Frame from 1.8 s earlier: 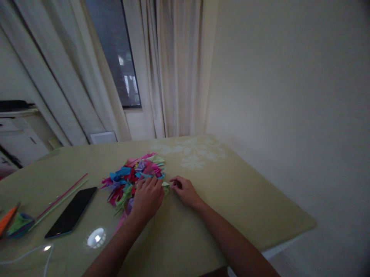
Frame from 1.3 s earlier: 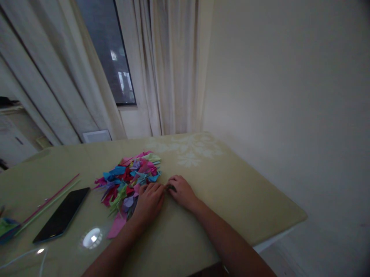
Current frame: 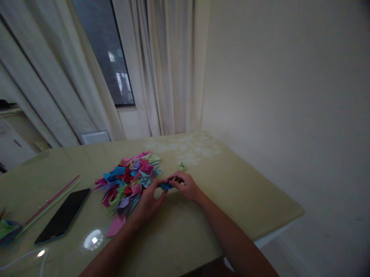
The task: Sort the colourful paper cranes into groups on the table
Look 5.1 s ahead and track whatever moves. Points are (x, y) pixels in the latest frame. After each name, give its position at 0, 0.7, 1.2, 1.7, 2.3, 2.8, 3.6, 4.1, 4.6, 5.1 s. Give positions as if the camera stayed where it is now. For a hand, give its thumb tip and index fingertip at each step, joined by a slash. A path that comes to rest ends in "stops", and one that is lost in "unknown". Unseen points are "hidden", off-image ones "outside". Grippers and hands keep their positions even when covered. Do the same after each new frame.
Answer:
blue paper crane: (166, 185) (190, 168) (186, 170) (175, 174) (187, 168) (184, 170) (185, 170) (190, 164) (190, 168) (184, 167)
pale blue paper crane: hidden hidden (159, 173) (163, 177) (169, 181) (171, 184) (171, 186) (172, 187) (172, 183) (171, 182)
left hand: (165, 189)/(167, 182) (157, 184)/(162, 177) (155, 183)/(163, 179) (160, 181)/(165, 179) (161, 184)/(162, 182) (163, 187)/(165, 185) stops
right hand: (170, 181)/(168, 179) (193, 168)/(190, 168) (189, 170)/(188, 171) (178, 173)/(177, 172) (190, 169)/(188, 168) (187, 169)/(184, 169) (187, 170)/(186, 170) (191, 164)/(190, 166) (190, 168)/(191, 169) (180, 174)/(180, 167)

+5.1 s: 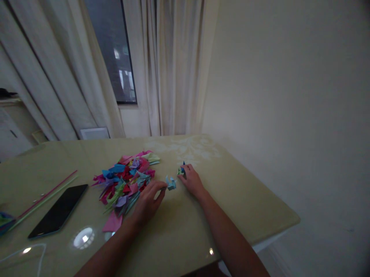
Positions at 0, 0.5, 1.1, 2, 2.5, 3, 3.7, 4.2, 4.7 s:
small green paper crane: (180, 172) (180, 174) (175, 176) (170, 179) stops
pale blue paper crane: (171, 183) (171, 184) (166, 181) (180, 162) stops
magenta paper crane: hidden hidden hidden (155, 174) (170, 174) (190, 164) stops
pale blue paper crane: hidden hidden hidden hidden hidden (151, 180) (189, 159) (199, 164) (201, 163)
red paper crane: hidden hidden hidden hidden hidden hidden hidden (150, 182) (174, 173)
left hand: (163, 189)/(167, 187) (164, 190)/(168, 188) (161, 187)/(164, 184) (149, 177)/(149, 177) (155, 179)/(156, 178) (153, 183)/(153, 179) (156, 183)/(153, 173) (155, 180)/(156, 180) (154, 182)/(154, 175)
right hand: (179, 175)/(179, 168) (177, 177)/(181, 165) (166, 188)/(166, 177) (188, 164)/(184, 157) (173, 173)/(172, 171) (196, 164)/(195, 161) (193, 163)/(192, 163) (201, 162)/(199, 160) (178, 175)/(177, 175)

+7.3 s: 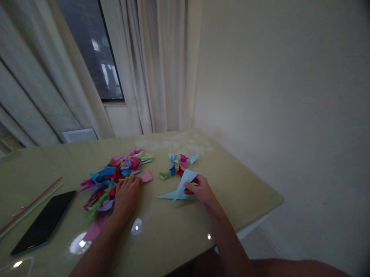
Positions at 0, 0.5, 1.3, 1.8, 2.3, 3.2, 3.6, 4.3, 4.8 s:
pink folded paper wedge: (145, 178) (146, 171) (173, 190) (171, 198) (169, 199) (174, 198) stops
small pink paper crane: (126, 188) (126, 188) (126, 188) (129, 193) (132, 199) (190, 170) (189, 176) stops
yellow paper crane: hidden (126, 180) (126, 180) (126, 180) (126, 180) (134, 179) (168, 184) (203, 170) (201, 170)
blue paper crane: hidden hidden hidden hidden hidden hidden hidden (133, 177) (170, 187)
left hand: (140, 182)/(141, 183) (142, 176)/(143, 176) (165, 195)/(172, 180) (135, 192)/(136, 191) (143, 200)/(140, 197) (132, 183)/(133, 178) (163, 191)/(167, 180) (132, 180)/(131, 175) (166, 190)/(169, 182)
right hand: (182, 182)/(185, 180) (181, 185)/(185, 170) (170, 188)/(172, 188) (177, 190)/(184, 179) (173, 187)/(175, 190) (194, 168)/(194, 171) (167, 185)/(167, 180) (202, 168)/(201, 168) (169, 183)/(167, 184)

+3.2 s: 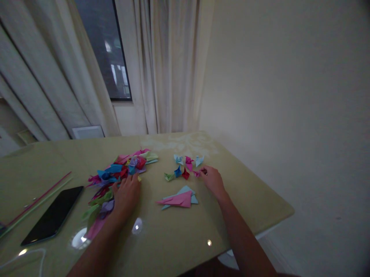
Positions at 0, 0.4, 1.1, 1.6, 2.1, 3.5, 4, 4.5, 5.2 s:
small pink paper crane: (197, 173) (193, 189) stops
yellow paper crane: (139, 178) (173, 186) (208, 173) (196, 181) stops
blue paper crane: hidden hidden (138, 176) (175, 189) (211, 170) (203, 180) stops
red paper crane: hidden hidden hidden hidden hidden (168, 187) (207, 175) (204, 172) (206, 176)
red paper crane: (126, 189) (126, 189) (126, 189) (126, 189) (126, 189) (126, 189) (126, 189) (142, 186) (160, 183)
left hand: (137, 182)/(138, 177) (168, 192)/(172, 182) (137, 179)/(136, 174) (171, 192)/(174, 184) (144, 180)/(144, 175) (174, 189)/(174, 180) (186, 210)/(190, 202) (132, 186)/(138, 184) (160, 188)/(164, 185)
right hand: (199, 171)/(199, 173) (172, 186)/(172, 181) (207, 171)/(207, 171) (175, 184)/(172, 186) (214, 173)/(212, 172) (174, 190)/(170, 188) (209, 176)/(208, 178) (202, 170)/(199, 169) (178, 185)/(175, 179)

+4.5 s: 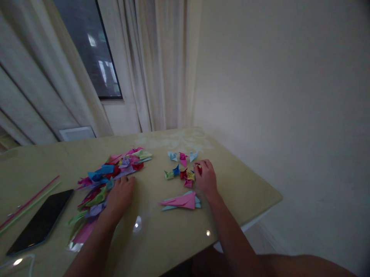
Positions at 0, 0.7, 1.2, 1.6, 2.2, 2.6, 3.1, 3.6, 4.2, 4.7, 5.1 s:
red paper crane: (134, 185) (153, 181) (171, 175) (205, 166) (204, 169) stops
red paper crane: (138, 166) (138, 166) (138, 166) (153, 172) (174, 180) (197, 159) (201, 165) (197, 168) stops
lilac paper crane: (125, 162) (125, 162) (125, 162) (125, 162) (125, 162) (126, 162) (127, 161) (142, 162) (175, 155) (183, 156) (183, 156)
pink paper crane: hidden hidden hidden hidden hidden hidden hidden hidden hidden (163, 156) (178, 156)
left hand: (126, 186)/(133, 183) (154, 186)/(158, 182) (155, 175)/(157, 170) (143, 175)/(146, 167) (169, 187)/(176, 183) (142, 171)/(145, 163) (128, 166)/(123, 162) (143, 162)/(139, 160) (172, 160)/(171, 154) (165, 162)/(165, 156) (172, 160)/(172, 154)
right hand: (196, 165)/(193, 165) (172, 181)/(170, 175) (178, 176)/(174, 175) (209, 167)/(208, 167) (173, 183)/(170, 180) (201, 163)/(200, 163) (209, 167)/(209, 166) (207, 155)/(203, 159) (200, 152)/(196, 151) (202, 152)/(198, 152) (202, 153)/(200, 156)

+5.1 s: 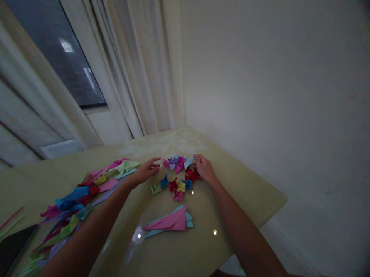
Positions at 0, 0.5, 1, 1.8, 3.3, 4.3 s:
large pale green paper crane: (128, 167) (132, 166) (124, 165) (172, 151) (167, 155) (167, 155)
lilac folded paper wedge: hidden hidden hidden (121, 187) (168, 213) (172, 215)
pink folded paper wedge: (108, 185) hidden hidden (109, 186) (136, 186) (143, 186)
left hand: (160, 168)/(161, 160) (126, 170)/(127, 166) (126, 169)/(128, 168) (115, 194)/(115, 188) (130, 195)/(134, 191) (137, 197)/(142, 192)
right hand: (194, 155)/(192, 159) (190, 158)/(189, 160) (182, 159)/(181, 156) (176, 141)/(178, 135) (180, 205)/(170, 205) (181, 205)/(180, 207)

